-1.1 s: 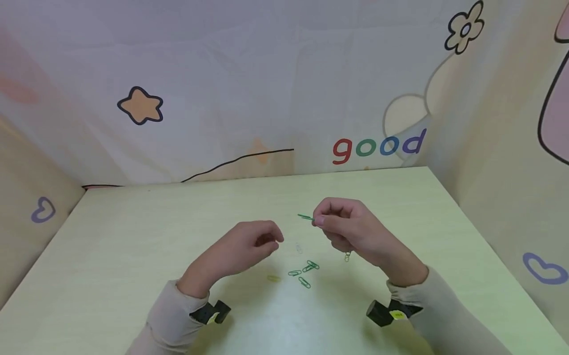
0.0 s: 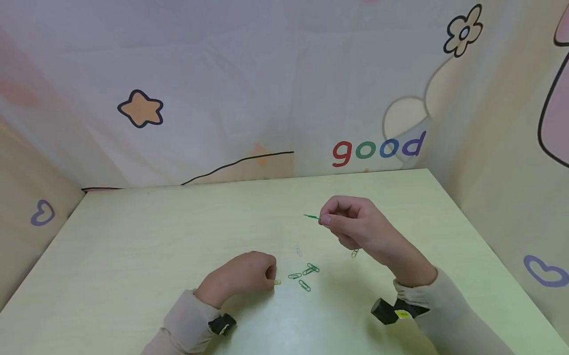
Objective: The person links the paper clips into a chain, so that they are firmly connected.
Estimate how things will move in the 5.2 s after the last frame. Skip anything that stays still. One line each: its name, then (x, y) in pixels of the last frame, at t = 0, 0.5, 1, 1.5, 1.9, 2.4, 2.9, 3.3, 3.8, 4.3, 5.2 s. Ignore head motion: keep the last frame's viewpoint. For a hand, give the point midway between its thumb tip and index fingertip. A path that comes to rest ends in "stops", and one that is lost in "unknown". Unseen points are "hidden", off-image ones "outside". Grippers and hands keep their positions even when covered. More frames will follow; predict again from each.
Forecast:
paper clip chain: (314, 217) (330, 228) (334, 254) (285, 232) (286, 233) (289, 234) (294, 231) (292, 234) (292, 241) (280, 265) (323, 252)
yellow paper clip: (277, 282) (276, 279) (276, 248) (270, 224) (273, 225) (279, 232) (282, 239) (276, 238) (275, 237) (281, 246) (300, 221)
left hand: (272, 273) (273, 272) (277, 247) (272, 226) (274, 226) (278, 233) (278, 240) (268, 241) (267, 239) (269, 246) (287, 241)
right hand: (323, 220) (324, 209) (314, 218) (295, 234) (295, 237) (300, 234) (305, 231) (303, 234) (296, 238) (287, 244) (311, 226)

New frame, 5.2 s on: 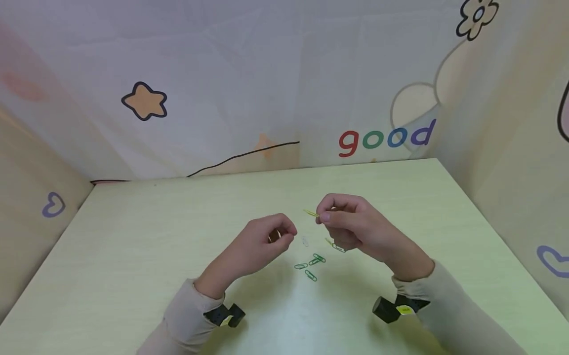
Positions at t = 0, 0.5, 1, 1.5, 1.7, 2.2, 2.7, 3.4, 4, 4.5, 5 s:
paper clip chain: (334, 245) (342, 242) (344, 248) (341, 249) (344, 251) (342, 252) (332, 247) (340, 266) (337, 256) (336, 256) (305, 233)
yellow paper clip: (311, 213) (318, 202) (315, 206) (318, 203) (318, 203) (318, 203) (313, 206) (297, 240) (301, 229) (301, 228) (304, 233)
green paper clip: (300, 266) (302, 265) (296, 276) (296, 278) (296, 274) (296, 266) (295, 257) (286, 238) (290, 235) (297, 237) (291, 237)
left hand: (296, 234) (302, 259) (291, 271) (291, 272) (291, 274) (287, 272) (290, 255) (286, 235) (288, 235) (289, 242) (280, 240)
right hand: (322, 219) (328, 212) (325, 214) (328, 212) (328, 211) (327, 211) (320, 211) (309, 238) (313, 225) (311, 223) (307, 229)

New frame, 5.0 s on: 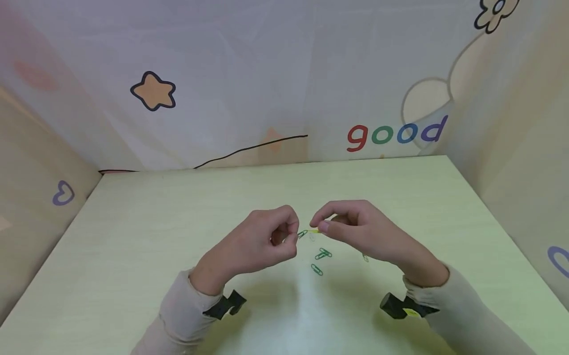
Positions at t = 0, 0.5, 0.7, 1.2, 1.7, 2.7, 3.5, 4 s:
paper clip chain: (317, 230) (315, 241) (354, 264) (359, 247) (360, 240) (321, 220) (321, 219) (303, 261)
yellow paper clip: (315, 230) (316, 242) hidden hidden hidden hidden hidden (310, 245)
green paper clip: (302, 234) (307, 240) (305, 235) (322, 208) (337, 192) (320, 220) (319, 219) hidden
green paper clip: (317, 269) (317, 269) (317, 269) (317, 269) (320, 272) (313, 222) (309, 214) (309, 221)
left hand: (291, 236) (294, 237) (291, 233) (312, 228) (317, 265) (312, 223) (302, 215) (309, 222)
right hand: (318, 226) (321, 240) (316, 237) (334, 213) (350, 201) (331, 224) (329, 225) (314, 234)

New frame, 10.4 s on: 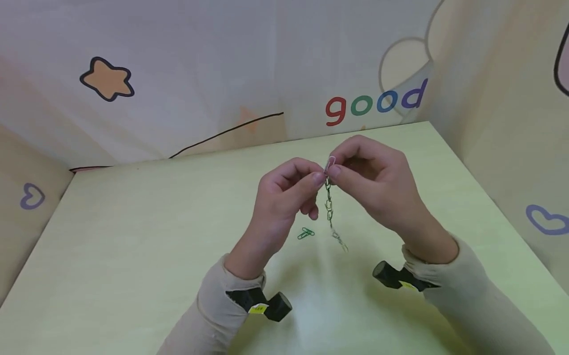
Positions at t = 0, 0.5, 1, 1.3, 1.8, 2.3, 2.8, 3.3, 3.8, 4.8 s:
paper clip chain: (330, 210) (340, 196) (340, 211) (342, 211) (330, 225) (334, 226) (335, 219) (332, 221) (332, 221) (332, 230)
yellow paper clip: (329, 205) (340, 196) (347, 203) (343, 210) (330, 225) (334, 224) (335, 221) (332, 221) (333, 221) hidden
white paper clip: (330, 164) (347, 153) (353, 153) (341, 162) (311, 180) (312, 179) (310, 180) (308, 184) (311, 181) hidden
green paper clip: (303, 236) (303, 236) (304, 234) (302, 216) (293, 179) (298, 172) (298, 173) (299, 177) (296, 179) (292, 184)
left hand: (322, 179) (305, 213) (298, 230) (300, 210) (294, 176) (296, 171) (298, 173) (304, 179) (304, 180) (288, 172)
right hand: (331, 170) (348, 159) (354, 158) (342, 167) (316, 179) (320, 176) (321, 175) (318, 177) (318, 177) (308, 189)

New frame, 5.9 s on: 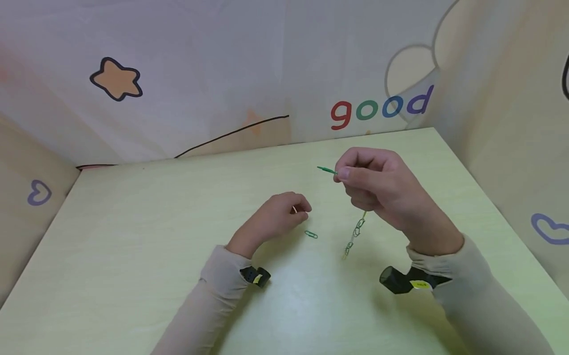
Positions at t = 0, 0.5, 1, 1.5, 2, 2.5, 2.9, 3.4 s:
paper clip chain: (358, 226) (363, 223) (367, 223) (367, 227) (361, 231) (360, 234) stops
green paper clip: (326, 170) (331, 168) (327, 174) (323, 182) (321, 184) (320, 193) (322, 194) (324, 200)
green paper clip: (311, 235) (314, 235) (311, 218) (308, 187) (315, 193) (317, 204) (320, 209) (324, 217)
left hand: (309, 211) (306, 228) (304, 217) (301, 186) (304, 189) (306, 196) (307, 202) (312, 210)
right hand: (340, 179) (344, 176) (341, 181) (339, 186) (335, 188) (331, 194) stops

